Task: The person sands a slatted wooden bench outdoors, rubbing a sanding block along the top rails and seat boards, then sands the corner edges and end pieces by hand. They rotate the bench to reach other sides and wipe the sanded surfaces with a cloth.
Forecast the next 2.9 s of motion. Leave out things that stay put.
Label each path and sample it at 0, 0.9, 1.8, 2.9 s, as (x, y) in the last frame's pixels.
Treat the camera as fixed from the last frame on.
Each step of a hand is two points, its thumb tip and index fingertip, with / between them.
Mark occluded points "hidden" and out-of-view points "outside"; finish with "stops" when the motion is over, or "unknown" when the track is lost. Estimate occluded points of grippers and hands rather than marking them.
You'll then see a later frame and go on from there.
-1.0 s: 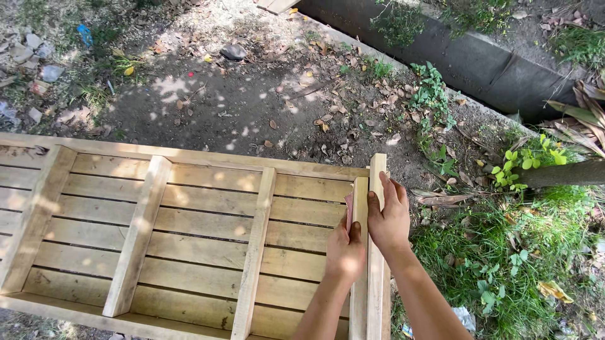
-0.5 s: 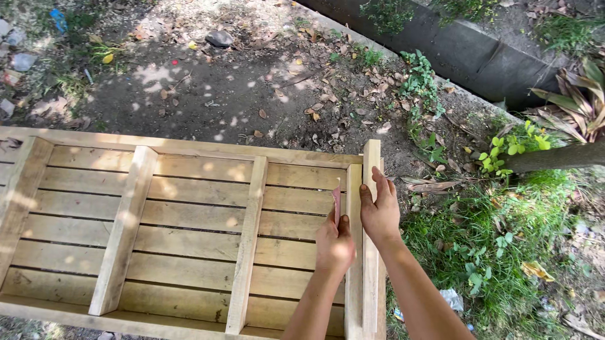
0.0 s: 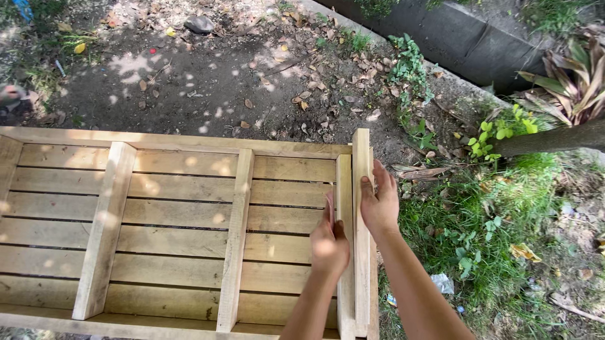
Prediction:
pink sandpaper piece: (330, 207) (348, 188) (348, 177) (344, 187)
long wooden batten: (362, 232) (356, 225) stops
left hand: (338, 221)/(333, 195) (356, 197)/(348, 177) (356, 180)/(351, 161) (357, 181)/(353, 160)
right hand: (363, 174)/(376, 157) (371, 194)/(369, 189) (373, 201)/(368, 194) (374, 201)/(368, 196)

